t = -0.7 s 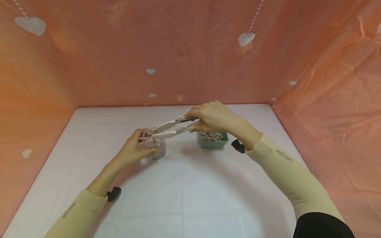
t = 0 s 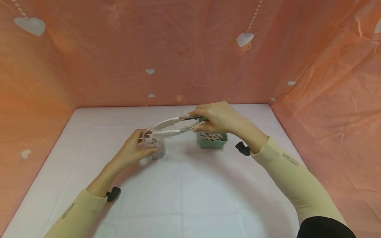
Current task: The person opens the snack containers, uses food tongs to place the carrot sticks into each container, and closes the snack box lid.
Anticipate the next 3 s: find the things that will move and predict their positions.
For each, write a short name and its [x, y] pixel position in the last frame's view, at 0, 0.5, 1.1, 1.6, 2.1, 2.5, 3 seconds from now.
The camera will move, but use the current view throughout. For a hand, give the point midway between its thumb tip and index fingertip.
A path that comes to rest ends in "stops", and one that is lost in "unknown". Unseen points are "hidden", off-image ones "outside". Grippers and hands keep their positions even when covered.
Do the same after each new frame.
white-tipped metal food tongs: [180, 126] [209, 117] [227, 125] [225, 128] stops
right hand: [189, 125] [218, 119] [235, 125] [231, 127] stops

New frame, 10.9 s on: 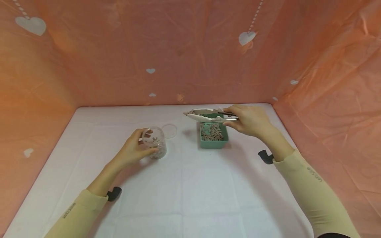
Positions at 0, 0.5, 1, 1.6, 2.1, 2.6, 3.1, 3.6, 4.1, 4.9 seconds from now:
white-tipped metal food tongs: [213, 116] [188, 121] [177, 127] [175, 130] [175, 129] [190, 120] [218, 116] [227, 123] [226, 126] [225, 131]
bunch of small brownish sticks: [189, 113] [163, 120] [149, 130] [151, 133] hidden hidden hidden hidden hidden hidden
right hand: [222, 119] [199, 123] [186, 128] [185, 131] [185, 130] [200, 124] [226, 120] [235, 124] [232, 124] [232, 130]

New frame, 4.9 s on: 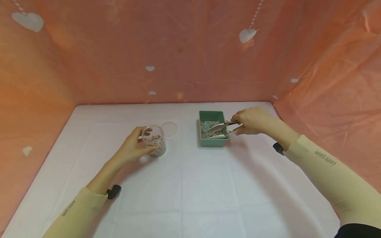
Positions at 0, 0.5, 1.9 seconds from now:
white-tipped metal food tongs: [224, 130] [225, 129] [234, 120]
bunch of small brownish sticks: hidden [207, 134] [207, 121]
right hand: [232, 129] [233, 129] [242, 122]

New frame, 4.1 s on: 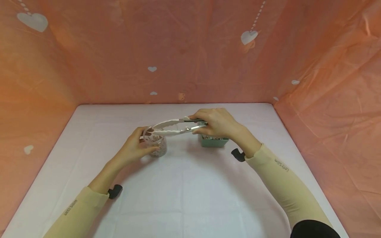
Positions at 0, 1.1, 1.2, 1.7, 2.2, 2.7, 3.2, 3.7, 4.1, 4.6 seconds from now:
white-tipped metal food tongs: [180, 126] [222, 117] [227, 118] [232, 124] [226, 130] [224, 130] [224, 130] [224, 130] [227, 128] [227, 121]
right hand: [190, 127] [230, 121] [234, 121] [241, 125] [232, 129] [230, 130] [230, 131] [231, 131] [235, 129] [237, 122]

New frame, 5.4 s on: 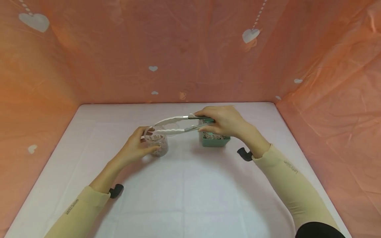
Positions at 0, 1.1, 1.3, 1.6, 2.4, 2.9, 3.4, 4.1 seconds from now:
white-tipped metal food tongs: [183, 124] [204, 119] [217, 120] [227, 123] [225, 129] [223, 129] [224, 129] [230, 122]
bunch of small brownish sticks: hidden hidden hidden hidden hidden [207, 131] [207, 132] [208, 124]
right hand: [195, 124] [214, 121] [226, 122] [235, 124] [231, 128] [231, 130] [232, 130] [240, 124]

